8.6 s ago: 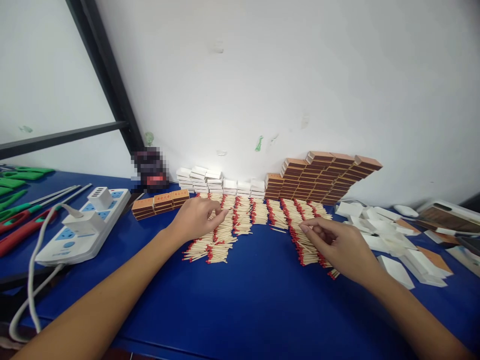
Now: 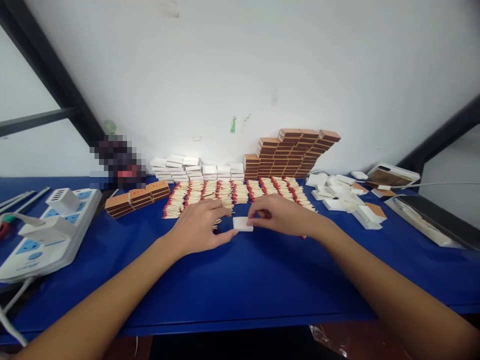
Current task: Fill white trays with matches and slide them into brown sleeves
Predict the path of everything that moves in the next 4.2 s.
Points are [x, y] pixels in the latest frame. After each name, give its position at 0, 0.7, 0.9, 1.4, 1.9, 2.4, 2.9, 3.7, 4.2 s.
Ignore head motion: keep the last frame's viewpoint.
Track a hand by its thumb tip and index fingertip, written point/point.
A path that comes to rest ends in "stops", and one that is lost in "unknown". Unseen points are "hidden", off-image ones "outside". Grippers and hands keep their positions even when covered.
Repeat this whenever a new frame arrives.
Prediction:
red-tipped match: hidden [257, 206] [258, 206] [256, 209] [255, 211] [241, 227] [244, 230] hidden hidden
red-tipped match: hidden hidden hidden hidden hidden hidden [258, 203] [240, 222] hidden
right hand: [249, 223]/[253, 224] [259, 204]/[261, 208] [260, 204]/[264, 208] [262, 209]/[266, 213] [260, 210]/[264, 215] [249, 224]/[249, 228] [263, 203]/[265, 205] [250, 221]/[248, 224] [264, 208]/[265, 210]

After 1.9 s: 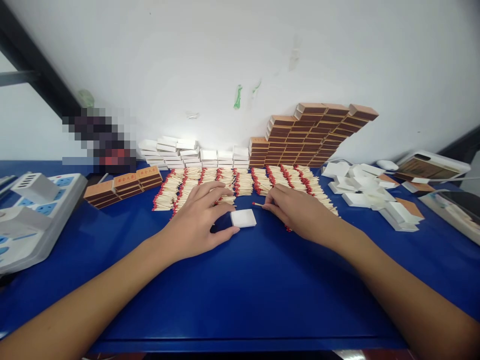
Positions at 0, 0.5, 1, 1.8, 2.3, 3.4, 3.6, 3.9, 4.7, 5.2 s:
red-tipped match: [259, 205] [241, 225] [244, 229] hidden hidden hidden hidden hidden hidden hidden
red-tipped match: hidden hidden [263, 196] [241, 218] hidden hidden hidden hidden hidden hidden
red-tipped match: hidden hidden hidden hidden [265, 201] [242, 221] [243, 222] hidden hidden hidden
right hand: [265, 204]/[270, 210] [251, 221]/[251, 225] [269, 196]/[270, 198] [252, 217]/[250, 220] [269, 202]/[270, 204] [254, 218]/[251, 222] [251, 217]/[247, 221] [268, 198]/[264, 199] [270, 201]/[272, 206] [267, 201]/[270, 207]

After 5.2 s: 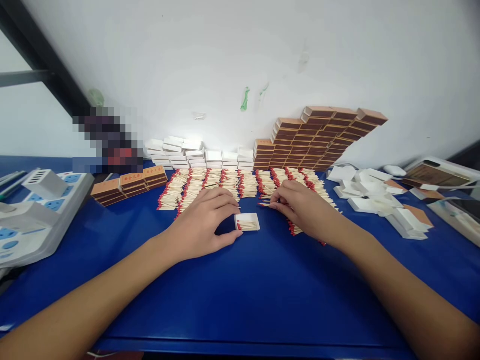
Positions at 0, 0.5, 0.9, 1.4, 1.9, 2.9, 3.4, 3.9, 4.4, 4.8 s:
red-tipped match: [265, 205] [266, 207] [247, 222] hidden hidden hidden hidden hidden hidden hidden
red-tipped match: hidden hidden hidden hidden hidden hidden hidden [267, 200] [261, 205] [250, 218]
right hand: [272, 203]/[275, 209] [272, 204]/[275, 210] [254, 220]/[253, 224] [272, 202]/[273, 207] [277, 201]/[281, 209] [265, 204]/[271, 210] [262, 206]/[261, 210] [271, 199]/[275, 204] [266, 204]/[271, 209] [260, 212]/[262, 218]

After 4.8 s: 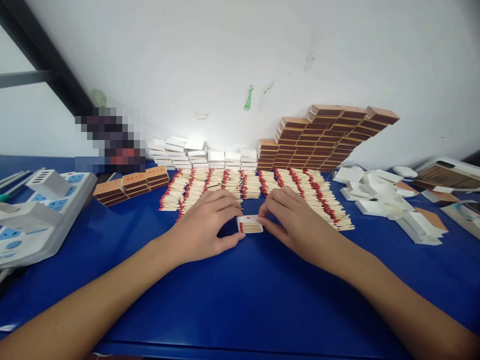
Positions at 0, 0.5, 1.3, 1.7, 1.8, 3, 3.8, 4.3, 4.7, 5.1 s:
red-tipped match: hidden [271, 207] [249, 225] hidden hidden hidden hidden hidden hidden hidden
red-tipped match: hidden hidden hidden [273, 199] [272, 201] [248, 225] hidden hidden hidden hidden
right hand: [263, 214]/[265, 220] [276, 206]/[283, 211] [256, 221]/[256, 226] [276, 201]/[283, 205] [276, 202]/[283, 207] [253, 220]/[253, 226] [258, 199]/[252, 200] [260, 200]/[262, 204] stops

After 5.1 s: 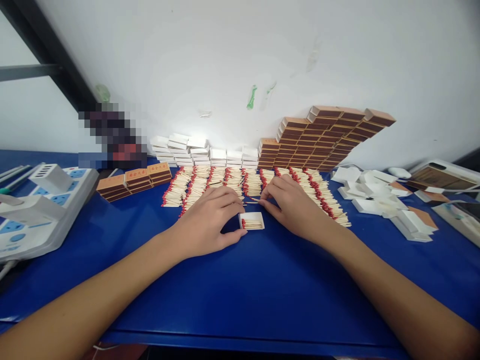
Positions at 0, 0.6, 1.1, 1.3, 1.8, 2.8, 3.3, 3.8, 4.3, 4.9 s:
red-tipped match: [253, 203] [259, 203] [259, 204] [264, 206] [265, 207] [262, 209] [251, 217] hidden hidden hidden
red-tipped match: [254, 198] [254, 198] [254, 198] [254, 198] [254, 198] [254, 198] [254, 198] [256, 198] [257, 201] [249, 217]
right hand: [262, 199]/[264, 205] [269, 201]/[272, 206] [269, 201]/[273, 207] [272, 201]/[275, 207] [275, 204]/[280, 211] [267, 205]/[271, 212] [258, 212]/[261, 216] [260, 201]/[255, 197] [261, 200]/[264, 204] [256, 214]/[257, 220]

